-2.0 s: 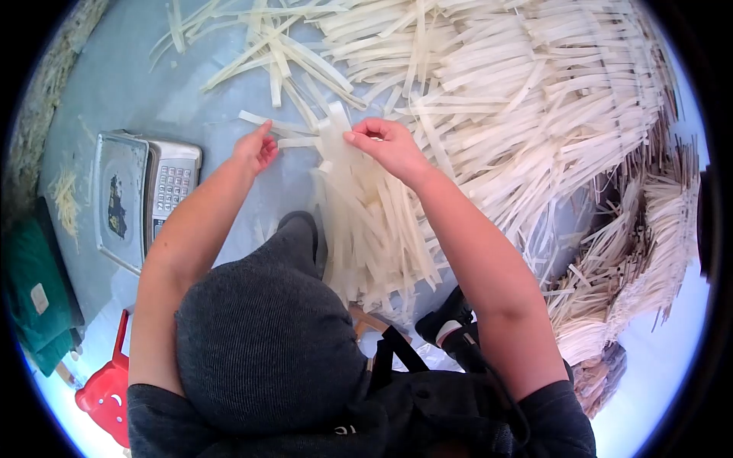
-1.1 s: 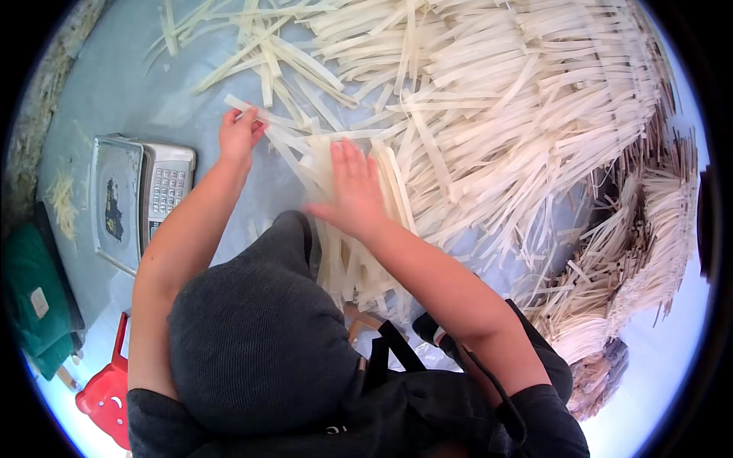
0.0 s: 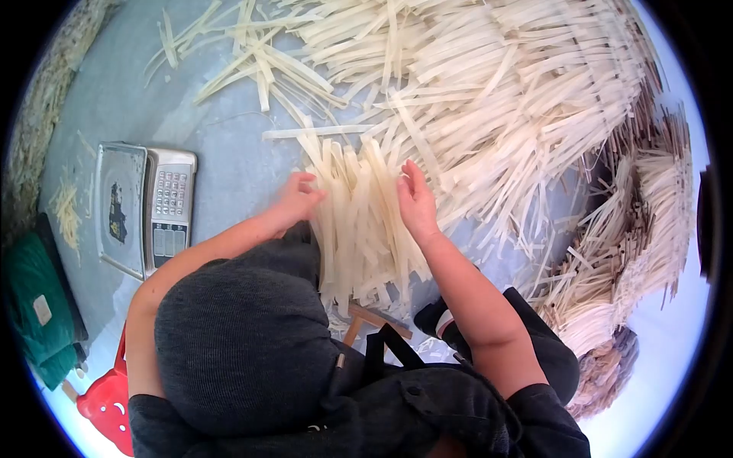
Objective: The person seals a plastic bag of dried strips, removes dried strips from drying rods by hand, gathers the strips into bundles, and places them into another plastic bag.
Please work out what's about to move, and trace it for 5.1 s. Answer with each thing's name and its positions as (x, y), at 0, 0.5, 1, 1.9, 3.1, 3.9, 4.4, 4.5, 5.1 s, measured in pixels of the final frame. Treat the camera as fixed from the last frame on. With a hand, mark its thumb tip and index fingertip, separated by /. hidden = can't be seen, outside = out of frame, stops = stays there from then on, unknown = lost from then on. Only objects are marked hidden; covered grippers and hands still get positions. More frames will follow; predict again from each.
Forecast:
handful of pale dried strips: (261, 57) (261, 57) (261, 57) (261, 57) (292, 79) (421, 68) (469, 66) (477, 71) (425, 79)
thin pale dried strip: (318, 131) (318, 131) (329, 96) (361, 95) hidden hidden hidden hidden hidden
left hand: (331, 197)/(319, 184) (325, 209)/(321, 198) (264, 87)/(272, 91) (323, 208)/(312, 182) (278, 85)/(286, 69) (297, 124)/(312, 117) (317, 129)/(327, 126) (309, 119)/(317, 115) (383, 107)/(388, 117)
right hand: (397, 183)/(408, 164) (323, 167)/(324, 140) (414, 135)/(422, 123) (398, 236)/(400, 230) (336, 149)/(338, 142) (468, 49)/(449, 46) (512, 51)/(494, 50) (515, 56)/(504, 54) (389, 80)/(388, 79)

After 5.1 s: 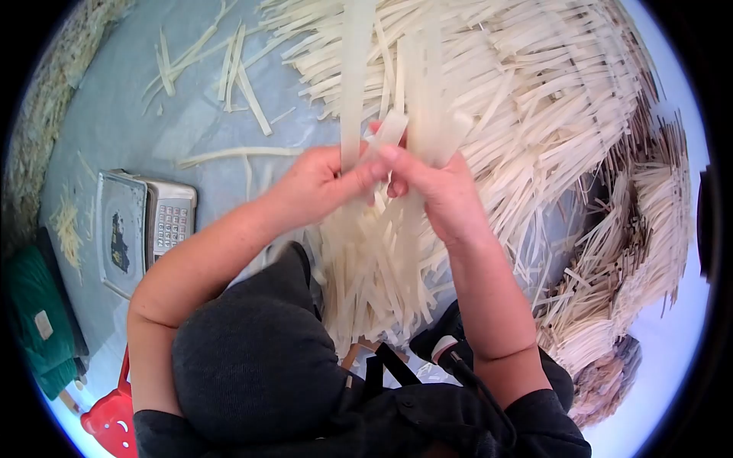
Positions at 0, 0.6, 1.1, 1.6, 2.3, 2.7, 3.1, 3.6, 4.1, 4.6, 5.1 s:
handful of pale dried strips: (421, 143) (388, 192) (388, 195) (370, 171) (361, 163) (490, 203) (398, 218) (472, 197) (514, 216) (421, 251) hidden
long curved dried strip: (240, 151) (240, 151) (240, 151) (240, 151) (240, 151) (240, 151) (240, 151) (240, 151) (240, 151) (278, 197) (275, 159)
left hand: (379, 170)/(384, 175) (407, 222)/(403, 212) (402, 230)/(404, 206) (382, 170)/(390, 160) (381, 187)/(377, 165) (302, 168)/(302, 158) (320, 274)/(319, 265) (289, 234)/(280, 236) (269, 222)/(255, 201) (264, 204)/(270, 196) (255, 187)/(262, 180)
right hand: (385, 148)/(384, 140) (381, 158)/(381, 146) (500, 69)/(482, 67) (379, 247)/(349, 240) (395, 120)/(400, 103) (484, 153)/(469, 148) (410, 189)/(405, 186) (493, 175)/(487, 174) (514, 183)/(508, 186) (425, 230)/(435, 220) (395, 179)/(398, 176)

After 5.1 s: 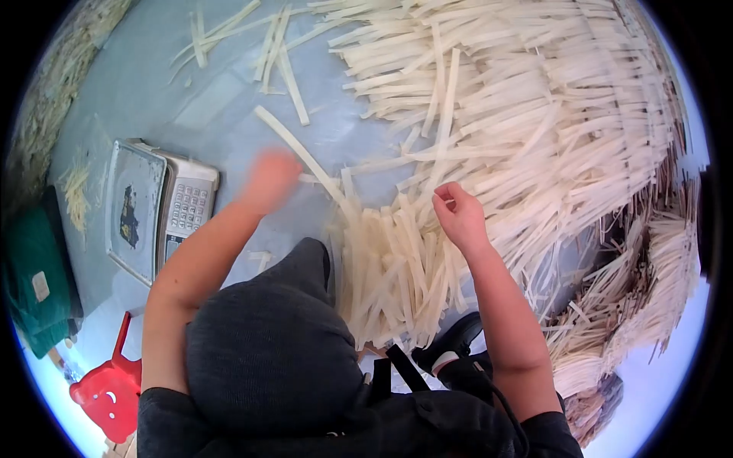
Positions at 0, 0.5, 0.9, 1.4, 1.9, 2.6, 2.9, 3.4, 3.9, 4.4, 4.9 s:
small bunch of pale dried strips: (447, 114) (447, 114) (431, 104) (424, 94) (379, 104) (342, 147) (388, 142) (389, 142) (373, 152) (356, 125) (389, 119)
long curved dried strip: (307, 158) (307, 158) (307, 158) (293, 142) (284, 139) hidden hidden hidden hidden hidden hidden
left hand: (286, 180)/(294, 174) (288, 163)/(298, 155) (282, 137)/(268, 162) (296, 131)/(274, 132) (281, 129)/(246, 109) (337, 154)/(337, 152) (273, 83)/(297, 56) (286, 122)/(290, 115) (308, 59)/(305, 50) (334, 90)/(341, 92) (341, 101)/(345, 105)
right hand: (437, 198)/(439, 194) (443, 111)/(459, 108) (414, 123)/(417, 125) (415, 102)/(422, 102) (370, 103)/(379, 103) (327, 134)/(327, 136) (385, 120)/(381, 127) (385, 118)/(382, 128) (364, 131)/(361, 127) (351, 99)/(347, 104) (397, 85)/(390, 89)

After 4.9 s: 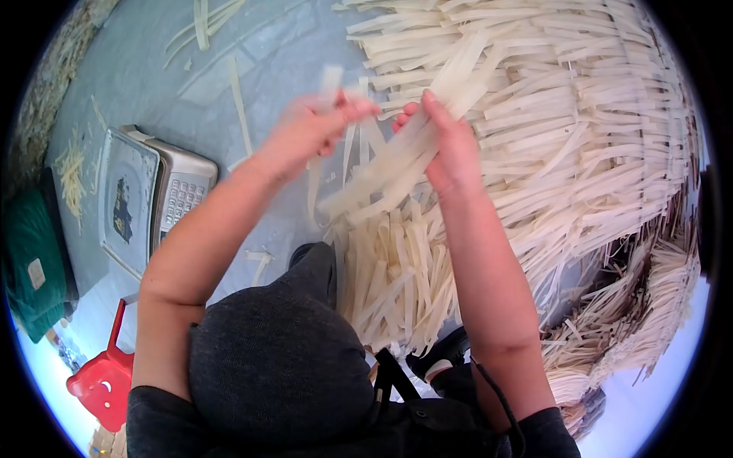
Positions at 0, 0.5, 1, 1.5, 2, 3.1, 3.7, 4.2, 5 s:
large bundle of pale dried strips: (396, 278) (396, 278) (396, 278) (396, 278) (396, 278) (396, 278) (396, 278) (415, 291) (405, 301)
small bunch of pale dried strips: (418, 137) (390, 156) (351, 156) (389, 137) (607, 377) (458, 406) (466, 278) hidden hidden
left hand: (363, 110)/(366, 111) (301, 63)/(312, 71) (303, 107)/(312, 110) (345, 121)/(362, 108) outside/(534, 439) (455, 395)/(469, 377) (357, 278)/(322, 259) (408, 305)/(372, 274) (391, 289)/(352, 269)
right hand: (430, 95)/(419, 97) (362, 134)/(362, 135) (337, 142)/(340, 132) (381, 109)/(376, 106) (596, 383)/(600, 356) (446, 428)/(455, 397) (465, 288)/(487, 263) (452, 293)/(474, 267) (379, 243)/(385, 227)

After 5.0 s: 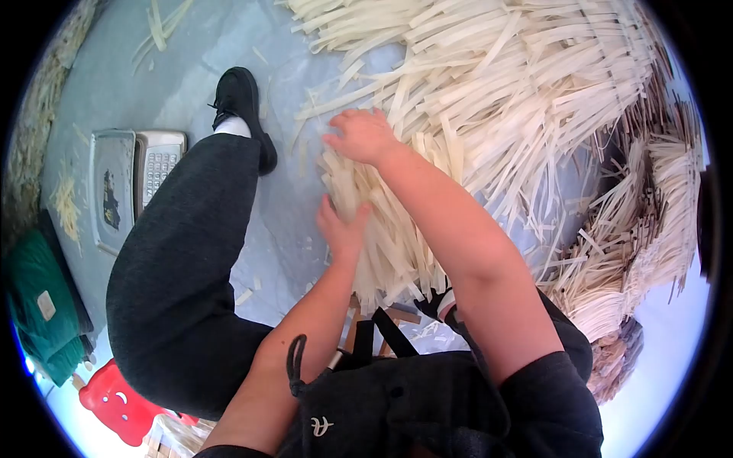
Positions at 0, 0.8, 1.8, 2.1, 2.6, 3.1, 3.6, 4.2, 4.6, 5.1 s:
large bundle of pale dried strips: (384, 218) (382, 218) (401, 226) (399, 227) (413, 238) (413, 238) (409, 231) (390, 224) stops
few pale dried strips: hidden (391, 89) (480, 211) (456, 240) (488, 287) (465, 286) hidden hidden hidden hidden
left hand: (366, 207)/(323, 197) (351, 196)/(319, 189) (353, 194)/(322, 186) (352, 193)/(320, 184) (349, 188)/(315, 181) (425, 251)/(443, 246) (360, 204)/(337, 188) (363, 203)/(317, 197) (364, 202)/(321, 195) (328, 158)/(313, 154)
right hand: (330, 148)/(337, 137) (378, 108)/(395, 101) (495, 254)/(491, 246) (461, 265)/(462, 251) (492, 311)/(493, 302) (477, 316)/(475, 290) (461, 193)/(473, 181) (397, 137)/(408, 109) (422, 132)/(427, 120) (434, 166)/(446, 141)

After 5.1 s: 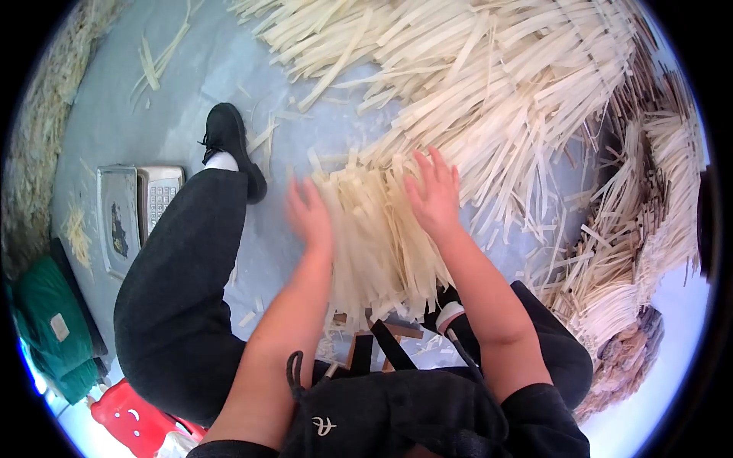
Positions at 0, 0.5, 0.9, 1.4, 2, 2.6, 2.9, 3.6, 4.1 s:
single pale dried strip: (338, 63) (329, 72) (540, 251) hidden hidden hidden hidden hidden hidden
left hand: (308, 182)/(296, 179) (312, 114)/(317, 107) (443, 242)/(471, 243) (394, 296)/(401, 250) (102, 360)/(100, 339) (413, 422)/(421, 380) (431, 379)/(436, 350) (380, 328)/(386, 314) (463, 368)/(454, 365)
right hand: (408, 180)/(419, 154) (512, 192)/(511, 180) (494, 245)/(493, 213) (396, 305)/(398, 264) (480, 371)/(484, 349) (535, 371)/(539, 354) (564, 385)/(561, 370) (568, 373)/(565, 362) (567, 374)/(566, 359)

